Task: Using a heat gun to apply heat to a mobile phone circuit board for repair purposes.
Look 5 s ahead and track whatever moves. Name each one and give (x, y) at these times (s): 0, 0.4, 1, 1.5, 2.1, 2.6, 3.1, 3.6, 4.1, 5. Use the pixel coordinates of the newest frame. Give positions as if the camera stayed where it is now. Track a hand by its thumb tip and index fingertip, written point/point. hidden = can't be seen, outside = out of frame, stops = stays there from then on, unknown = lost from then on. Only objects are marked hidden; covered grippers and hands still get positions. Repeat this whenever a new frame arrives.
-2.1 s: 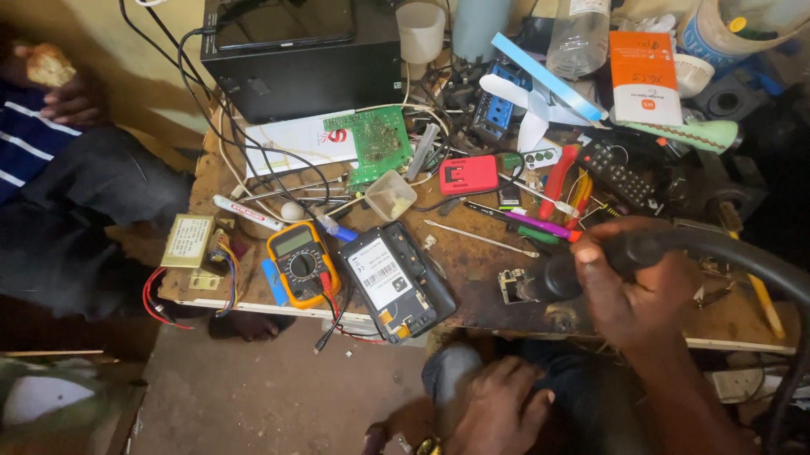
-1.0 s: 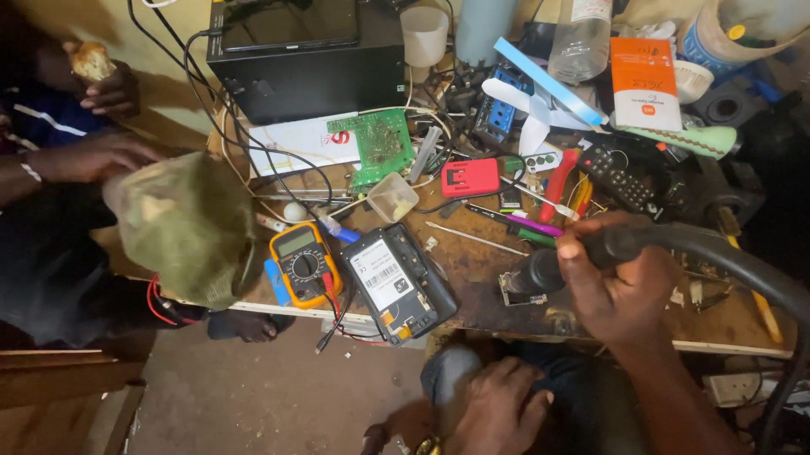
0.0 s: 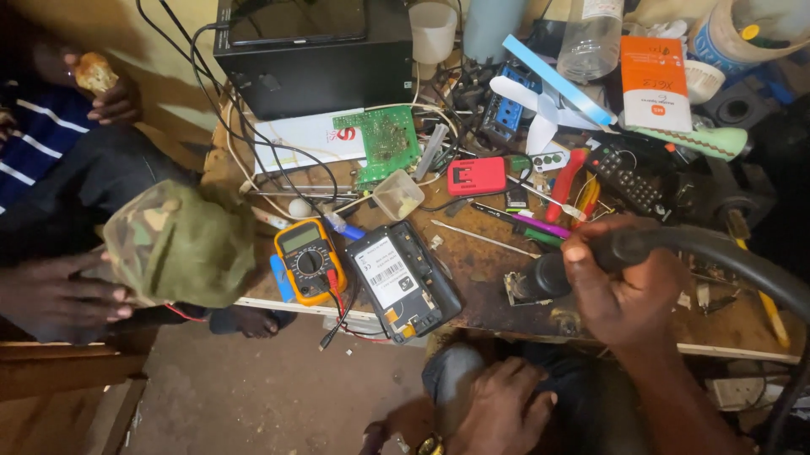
black heat gun with hose: (600, 257) (602, 256) (601, 258) (599, 264) (600, 260) (605, 257) (600, 260) (606, 260) (625, 255) (638, 251)
left hand: (551, 397)/(548, 375) (552, 398)/(546, 376) (551, 398)/(545, 377) (553, 400)/(544, 380) (550, 400)/(539, 391) (550, 399)/(541, 388) (548, 398)/(542, 383) stops
right hand: (575, 247)/(583, 234) (578, 246)/(589, 232) (580, 246)/(580, 239) (578, 253)/(592, 238) (580, 245)/(581, 242) (585, 242)/(585, 243) (579, 245)/(577, 241) (586, 242)/(587, 241) (606, 238)/(601, 240) (619, 235)/(618, 234)

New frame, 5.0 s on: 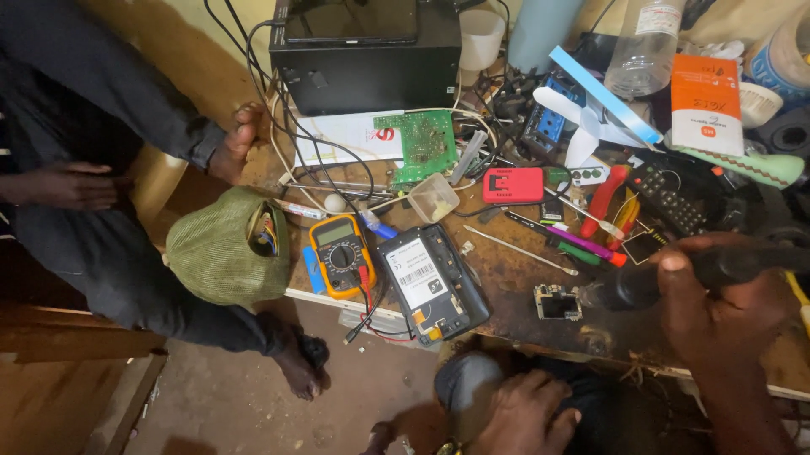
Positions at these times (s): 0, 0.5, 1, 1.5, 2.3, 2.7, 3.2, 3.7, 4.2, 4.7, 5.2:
black heat gun with hose: (687, 273) (693, 275) (684, 275) (647, 274) (645, 277) (645, 276) (648, 279) stops
right hand: (668, 254)/(666, 253) (675, 252)/(675, 249) (666, 251)/(660, 250) (627, 255)/(630, 252) (626, 258)/(622, 254) (627, 259)/(624, 256) (628, 262)/(628, 259) (633, 265)/(634, 259) (629, 264)/(628, 261) (632, 266)/(636, 259) (633, 264)/(630, 261)

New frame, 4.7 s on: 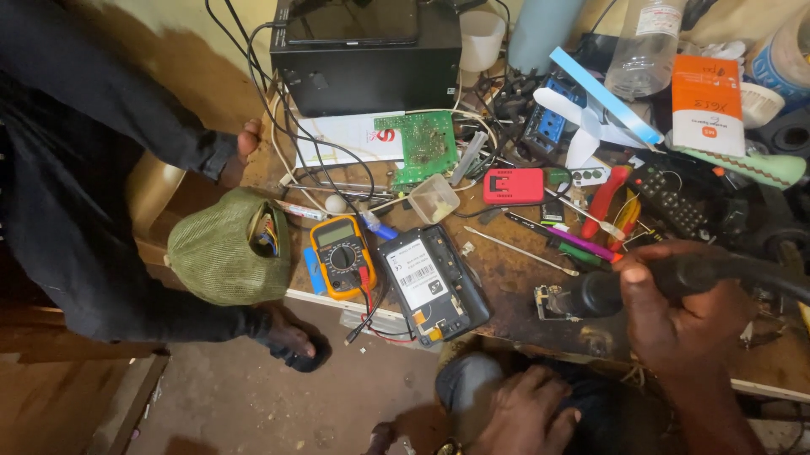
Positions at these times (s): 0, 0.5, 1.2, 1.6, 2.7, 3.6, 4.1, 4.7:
black heat gun with hose: (649, 281) (652, 281) (677, 278) (693, 279) (662, 281) (647, 284) stops
left hand: (576, 415)/(568, 391) (576, 417)/(569, 396) (577, 417)/(571, 393) (579, 417)/(574, 396) (577, 418)/(567, 408) (576, 417)/(567, 392) (578, 396)/(570, 402) (573, 412)/(569, 396)
right hand: (631, 267)/(636, 260) (633, 265)/(629, 262) (656, 259)/(647, 260) (674, 259)/(672, 256) (643, 264)/(642, 261) (627, 266)/(628, 265) stops

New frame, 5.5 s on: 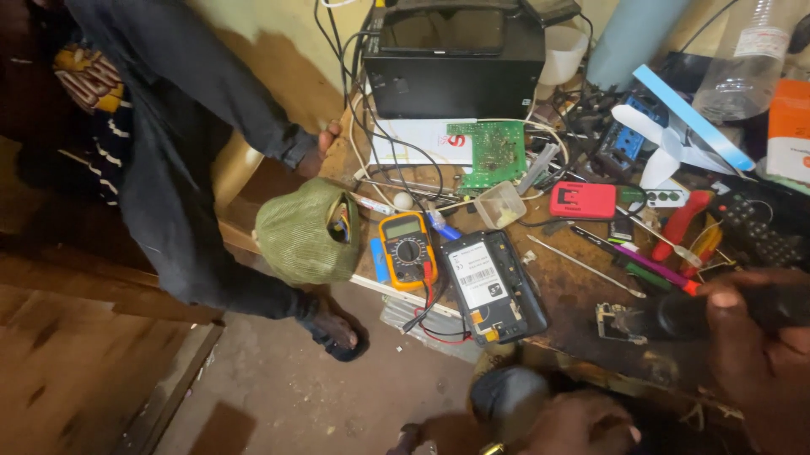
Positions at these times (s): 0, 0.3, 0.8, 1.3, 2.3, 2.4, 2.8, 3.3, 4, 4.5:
black heat gun with hose: (734, 308) (720, 310) (726, 310) (738, 301) (781, 293) (778, 293) (782, 299) (734, 299) (763, 300) (777, 300)
left hand: (635, 434)/(631, 429) (634, 428)/(626, 426) (634, 431)/(624, 415) (632, 426)/(624, 412) (637, 430)/(630, 418) stops
right hand: (723, 292)/(717, 283) (719, 293)/(705, 286) (723, 290)/(705, 293) (718, 287)/(733, 277) (757, 276)/(770, 269) (754, 277)/(774, 267) (754, 284)/(771, 272) (717, 283)/(719, 275) (739, 279)/(749, 274) (754, 283)/(768, 279)

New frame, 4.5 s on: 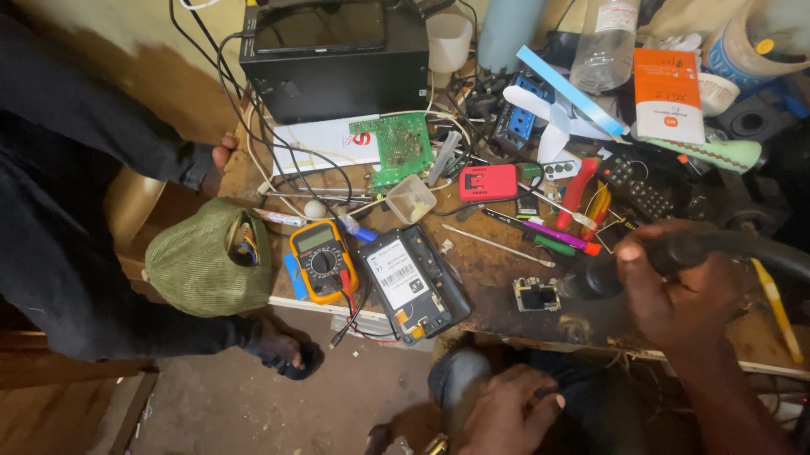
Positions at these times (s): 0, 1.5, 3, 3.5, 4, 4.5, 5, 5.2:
black heat gun with hose: (648, 259) (623, 276) (639, 276) (622, 278) (661, 267) (661, 269) (617, 268) (617, 273)
left hand: (559, 398)/(557, 382) (560, 400)/(555, 384) (563, 402)/(559, 388) (561, 403)/(557, 387) (563, 405)/(561, 389) (567, 410)/(562, 394) (566, 407)/(562, 393) (564, 407)/(558, 402)
right hand: (628, 246)/(640, 240) (602, 266)/(610, 251) (619, 266)/(618, 259) (604, 269)/(614, 255) (644, 251)/(640, 249) (641, 259)/(639, 253) (601, 257)/(604, 244) (598, 261)/(600, 253)

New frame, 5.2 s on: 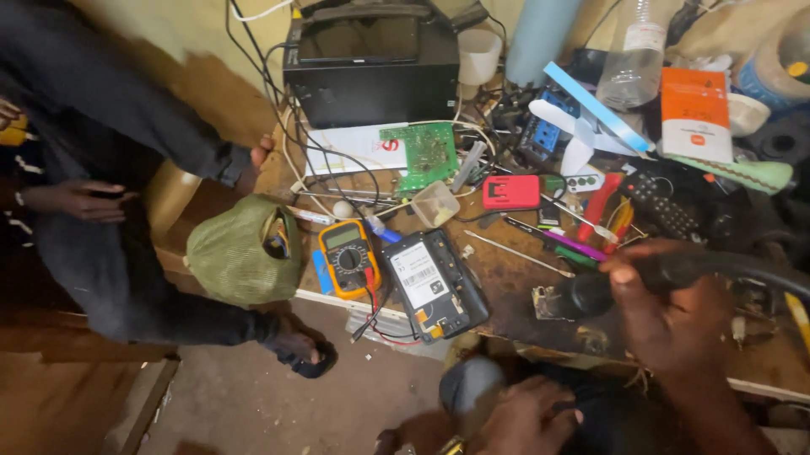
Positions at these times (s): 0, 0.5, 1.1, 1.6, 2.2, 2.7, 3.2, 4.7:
black heat gun with hose: (637, 281) (653, 285) (670, 284) (674, 280) (679, 285) (685, 278) (681, 284) (694, 277)
left hand: (579, 415)/(572, 410) (579, 418)/(574, 401) (570, 405)/(567, 389) (558, 379)/(564, 374) (551, 357)/(560, 359) (553, 356)/(556, 362) (554, 360)/(558, 363) (560, 367)/(561, 369)
right hand: (619, 268)/(621, 261) (638, 270)/(634, 268) (659, 269)/(651, 264) (656, 267)/(655, 262) (664, 276)/(661, 268) (665, 269)/(668, 261) (661, 273)/(663, 266) (676, 265)/(676, 260)

